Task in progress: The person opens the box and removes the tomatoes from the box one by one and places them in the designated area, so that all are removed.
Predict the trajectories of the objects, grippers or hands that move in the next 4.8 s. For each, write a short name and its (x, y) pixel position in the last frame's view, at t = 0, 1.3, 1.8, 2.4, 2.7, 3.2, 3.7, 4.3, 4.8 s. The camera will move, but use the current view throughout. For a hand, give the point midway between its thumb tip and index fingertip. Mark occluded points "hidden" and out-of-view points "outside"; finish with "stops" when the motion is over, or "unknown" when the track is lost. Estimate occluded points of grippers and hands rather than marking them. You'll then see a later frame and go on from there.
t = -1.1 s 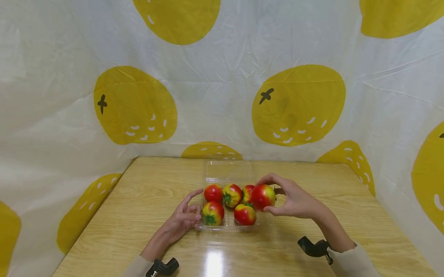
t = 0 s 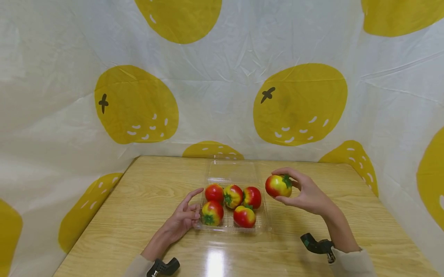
red and yellow tomato: (278, 186) (291, 173) (290, 173) (293, 173) (295, 172) (297, 171) (295, 172) (292, 176) (290, 180)
right hand: (280, 187) (295, 171) (296, 172) (300, 171) (300, 171) (302, 170) (300, 171) (297, 176) (296, 179)

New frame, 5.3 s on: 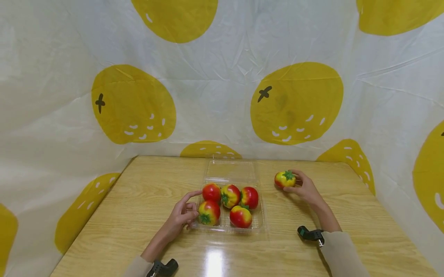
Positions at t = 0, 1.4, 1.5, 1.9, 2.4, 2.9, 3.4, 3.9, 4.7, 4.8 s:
right hand: (292, 180) (291, 180) (292, 180) (292, 181) (295, 179) (297, 172) (295, 168) (284, 170) (260, 184) (257, 186)

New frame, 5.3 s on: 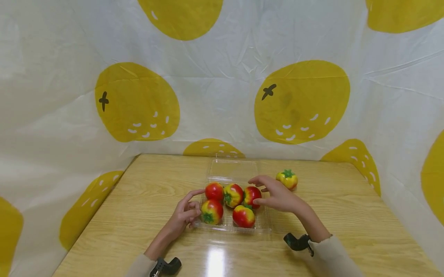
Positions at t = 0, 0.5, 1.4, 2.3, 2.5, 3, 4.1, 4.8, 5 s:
red and yellow tomato: (252, 197) (252, 197) (252, 195) (255, 193) (255, 191) (260, 186) (273, 183) (276, 181) (277, 179)
right hand: (256, 193) (255, 197) (254, 198) (256, 194) (258, 192) (264, 186) (278, 182) (281, 180) (283, 179)

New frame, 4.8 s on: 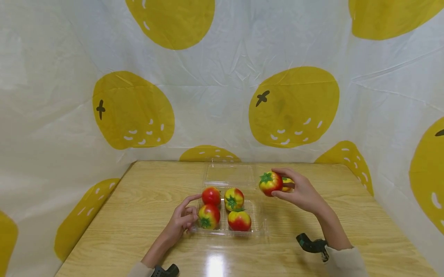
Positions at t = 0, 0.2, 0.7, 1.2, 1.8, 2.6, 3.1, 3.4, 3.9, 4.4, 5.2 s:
red and yellow tomato: (271, 184) (272, 182) (276, 179) (281, 176) (287, 173) (293, 172) (297, 171) (299, 171) (301, 172) (302, 172) (304, 176)
right hand: (276, 183) (278, 182) (282, 178) (289, 175) (296, 172) (302, 170) (307, 169) (308, 169) (311, 170) (311, 171) (314, 173)

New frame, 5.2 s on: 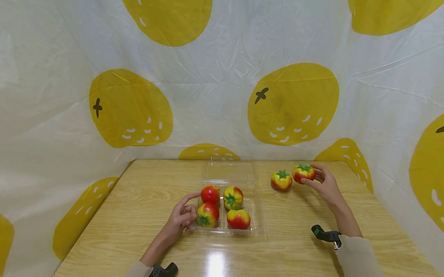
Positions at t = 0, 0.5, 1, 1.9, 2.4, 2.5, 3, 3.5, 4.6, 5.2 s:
right hand: (313, 171) (313, 173) (313, 176) stops

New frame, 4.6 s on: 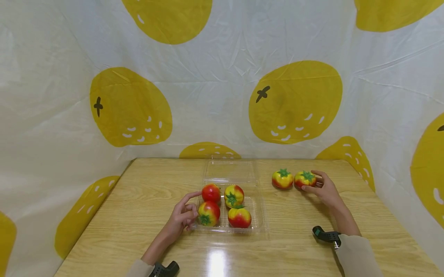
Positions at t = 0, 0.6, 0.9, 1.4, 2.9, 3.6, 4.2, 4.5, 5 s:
right hand: (313, 179) (314, 177) (316, 175) (313, 170) (280, 171) (262, 180) (249, 188) (246, 189) (240, 193)

